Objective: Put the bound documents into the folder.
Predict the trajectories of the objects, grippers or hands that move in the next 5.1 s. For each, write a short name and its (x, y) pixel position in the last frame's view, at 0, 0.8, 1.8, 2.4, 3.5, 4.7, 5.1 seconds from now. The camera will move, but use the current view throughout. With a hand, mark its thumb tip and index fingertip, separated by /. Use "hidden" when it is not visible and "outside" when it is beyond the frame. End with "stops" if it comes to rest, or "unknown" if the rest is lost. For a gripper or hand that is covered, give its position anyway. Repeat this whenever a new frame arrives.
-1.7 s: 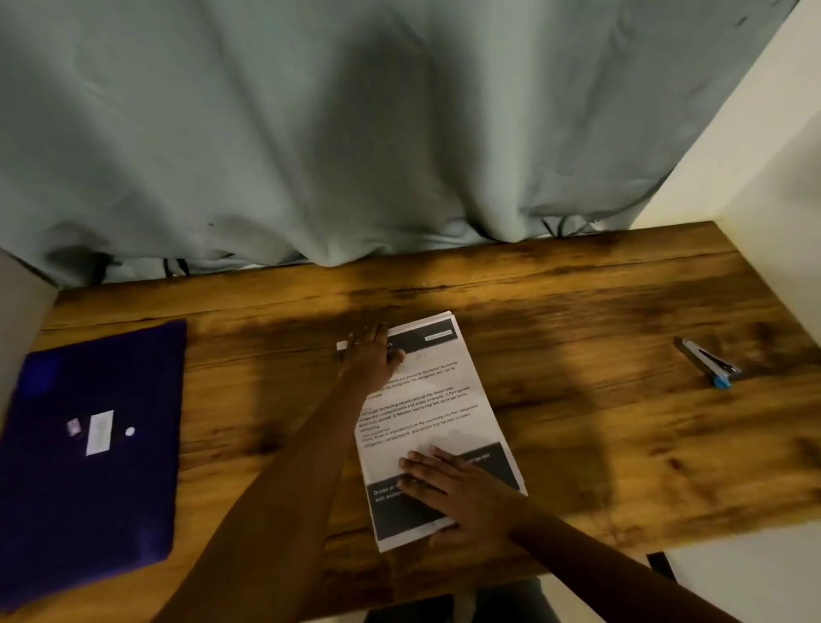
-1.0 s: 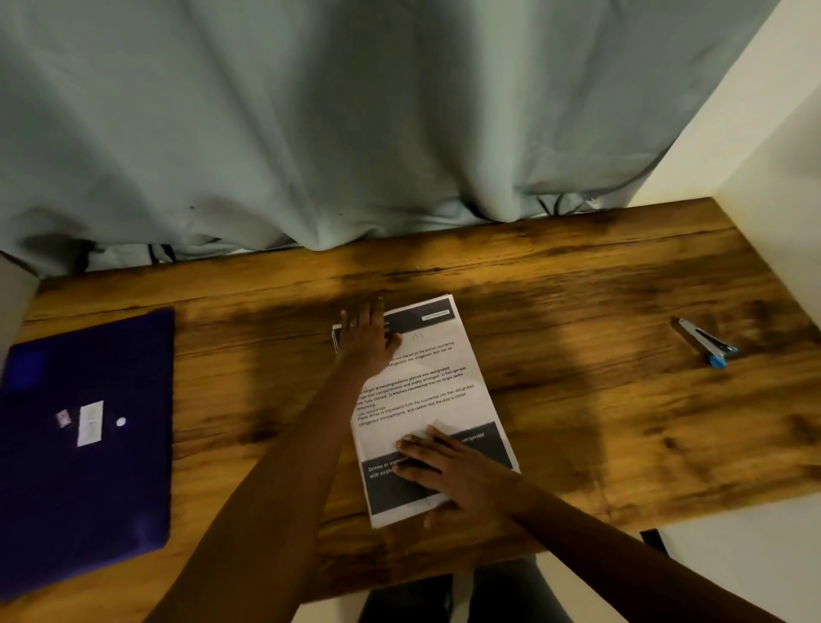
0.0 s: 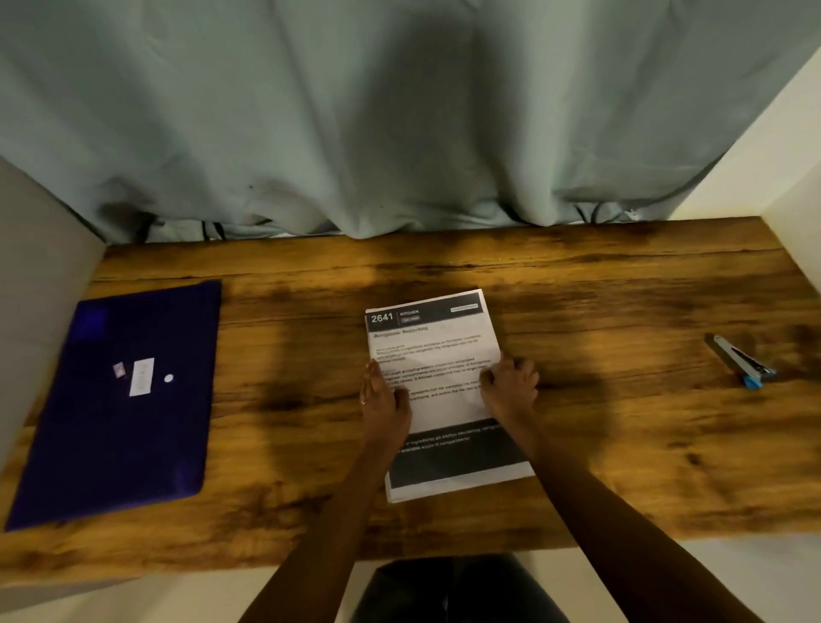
stapled stack of printed documents: (443, 389) (438, 385) (438, 385) (438, 385) (439, 391) (440, 392) (431, 336)
purple plastic snap folder: (126, 396) (156, 395) (229, 406) (225, 406) (222, 419) stops
left hand: (403, 387)/(371, 360) (238, 428)/(186, 426) (251, 416)/(235, 390) (252, 416)/(233, 392) (352, 419)/(339, 381) (381, 420)/(341, 380) (347, 409)/(343, 381)
right hand: (484, 370)/(505, 355) (313, 400)/(315, 366) (256, 387)/(283, 352) (285, 361)/(293, 368) (450, 357)/(479, 345) (472, 380)/(481, 371) (475, 323)/(482, 311)

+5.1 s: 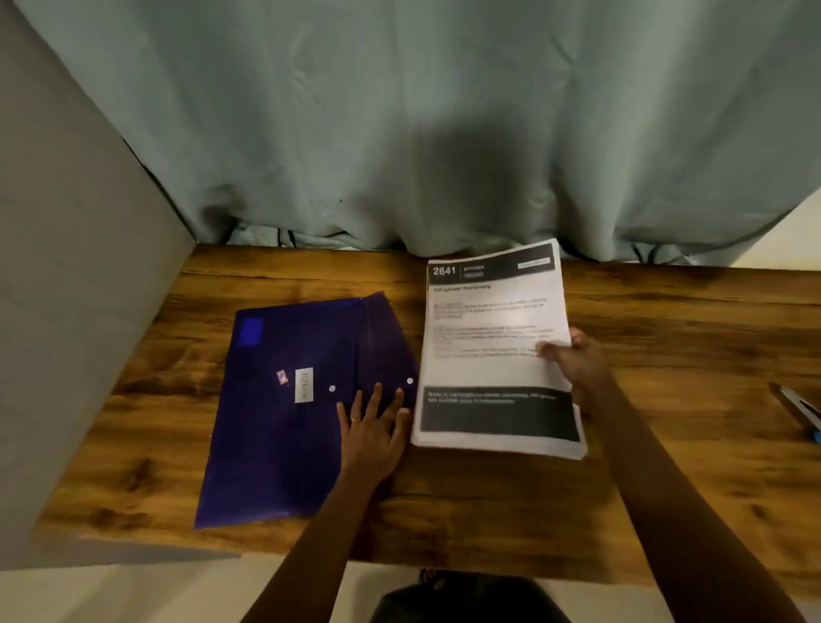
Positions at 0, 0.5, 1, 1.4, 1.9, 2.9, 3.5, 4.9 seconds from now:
stapled stack of printed documents: (496, 349) (458, 352) (437, 361) (410, 384) (374, 397) (414, 384) stops
purple plastic snap folder: (295, 403) (294, 404) (284, 400) (284, 398) (313, 394) (356, 398) (372, 401) (435, 386)
left hand: (408, 411)/(400, 387) (366, 418)/(341, 392) (333, 403)/(327, 390) (337, 401)/(329, 385) (364, 401)/(348, 371) (415, 418)/(406, 402) (401, 420)/(398, 388) (466, 405)/(455, 372)
right hand: (536, 342)/(542, 333) (495, 340)/(504, 330) (477, 354)/(486, 345) (448, 370)/(456, 362) (412, 382)/(420, 375) (443, 382)/(473, 362) (408, 399)/(414, 384) (570, 405)/(589, 368)

